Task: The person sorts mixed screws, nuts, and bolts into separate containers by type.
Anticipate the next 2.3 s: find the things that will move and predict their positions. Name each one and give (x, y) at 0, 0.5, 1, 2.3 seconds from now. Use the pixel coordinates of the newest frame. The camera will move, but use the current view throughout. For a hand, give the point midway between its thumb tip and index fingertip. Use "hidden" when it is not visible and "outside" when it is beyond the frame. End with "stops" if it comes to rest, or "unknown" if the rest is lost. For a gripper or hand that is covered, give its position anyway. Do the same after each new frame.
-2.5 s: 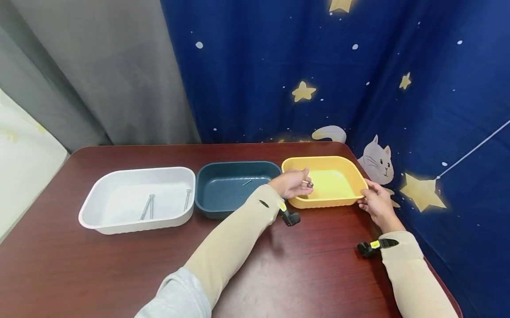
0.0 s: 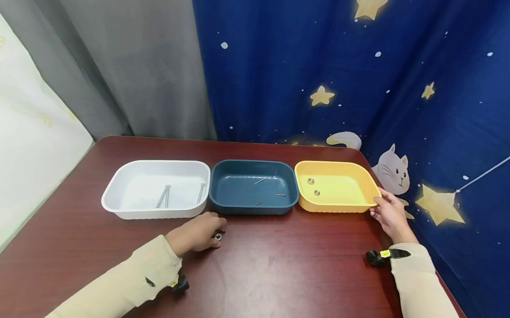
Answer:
left hand: (217, 239) (213, 238) (239, 225) unknown

